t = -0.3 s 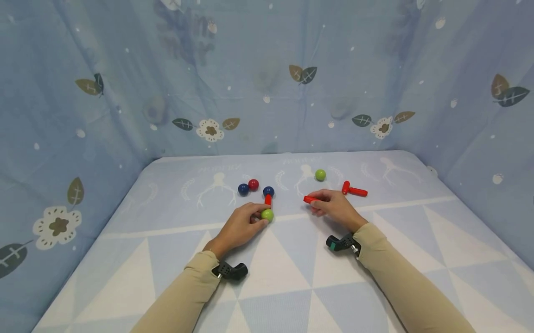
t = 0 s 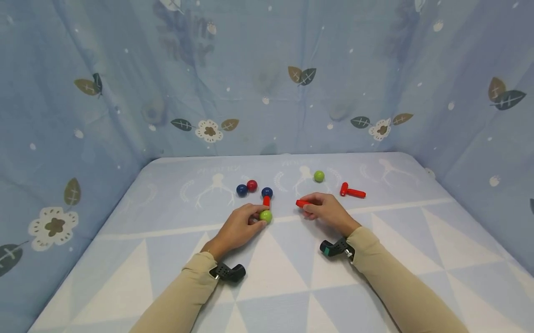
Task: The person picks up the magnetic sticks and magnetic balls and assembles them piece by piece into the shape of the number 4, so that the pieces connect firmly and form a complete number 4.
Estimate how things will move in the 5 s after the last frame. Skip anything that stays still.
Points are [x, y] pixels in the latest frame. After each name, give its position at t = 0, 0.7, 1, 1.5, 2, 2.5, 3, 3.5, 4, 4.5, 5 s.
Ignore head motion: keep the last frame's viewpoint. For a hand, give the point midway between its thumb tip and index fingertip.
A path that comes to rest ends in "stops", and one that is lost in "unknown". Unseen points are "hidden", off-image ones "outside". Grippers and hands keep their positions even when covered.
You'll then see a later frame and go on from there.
long red magnetic stick: [305, 203] [293, 212] [291, 213] [286, 215] stops
right hand: [301, 205] [288, 213] [286, 213] [280, 216] [278, 217] [277, 217] [278, 217] [281, 217] [287, 218] [286, 217] [289, 211]

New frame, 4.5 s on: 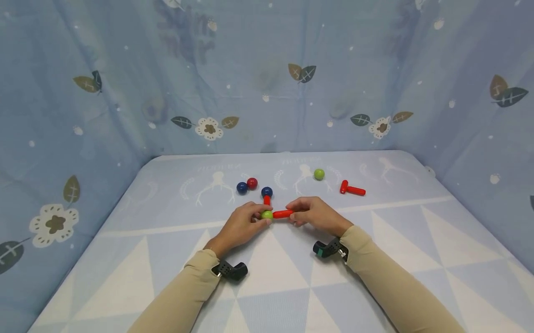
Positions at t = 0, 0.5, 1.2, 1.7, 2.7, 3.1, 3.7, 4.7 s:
right hand: [286, 215] [289, 209] [305, 195] [314, 190] [321, 170] [319, 172] [317, 171] [317, 176]

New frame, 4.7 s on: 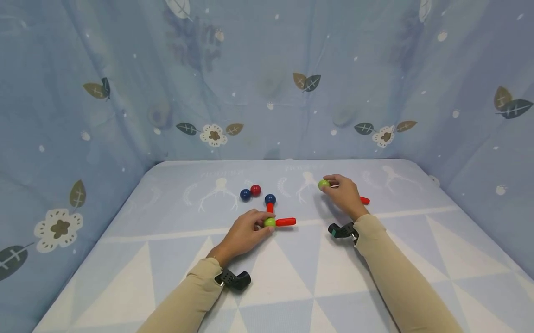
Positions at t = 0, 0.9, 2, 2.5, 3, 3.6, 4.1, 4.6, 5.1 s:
green magnetic ball: [324, 185] [314, 210] [305, 219] stops
right hand: [321, 183] [309, 208] [300, 219] [299, 220] [297, 220] [297, 220] [297, 221] [298, 218] [303, 217]

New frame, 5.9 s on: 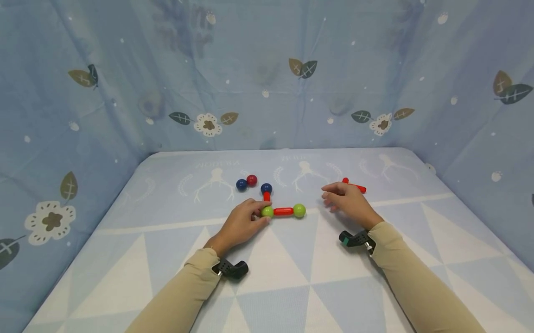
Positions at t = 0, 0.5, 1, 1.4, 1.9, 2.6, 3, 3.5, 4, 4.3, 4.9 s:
long red magnetic stick: [359, 188] [359, 188] [359, 188] [359, 188] [355, 189] [358, 187] [352, 184] [334, 187] [320, 192] [314, 193] [301, 194]
right hand: [321, 193] [342, 185] [352, 182] [363, 181] [357, 187] [355, 190] [351, 181] [334, 182] [319, 188] [312, 189] [299, 192]

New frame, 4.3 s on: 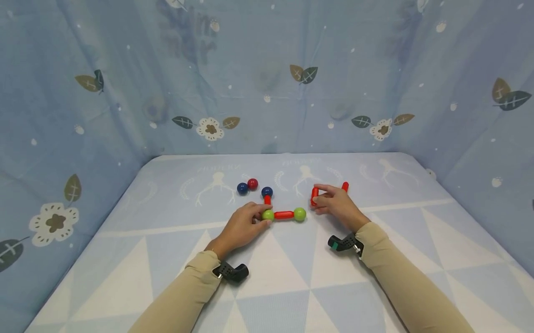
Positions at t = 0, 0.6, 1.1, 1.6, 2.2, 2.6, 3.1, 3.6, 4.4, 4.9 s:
long red magnetic stick: [315, 197] [302, 198] stops
right hand: [312, 193] [299, 196] [296, 195] [296, 196] [299, 201] [295, 208] stops

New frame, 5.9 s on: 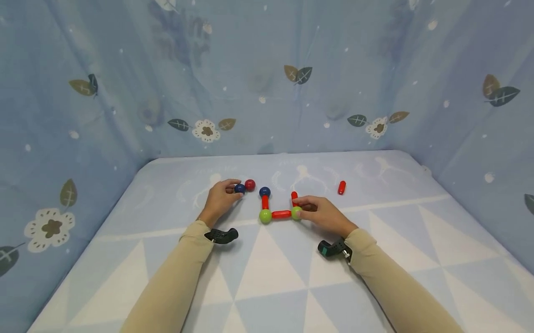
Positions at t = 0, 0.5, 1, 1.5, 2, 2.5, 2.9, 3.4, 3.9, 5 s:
blue magnetic ball: [239, 189] [235, 187] [246, 177] [266, 175] [273, 176] [279, 177] [284, 180] [289, 184] [290, 186] [289, 188]
left hand: [239, 188] [233, 185] [242, 175] [264, 172] [273, 174] [279, 176] [284, 180] [289, 183] [290, 184] [288, 191]

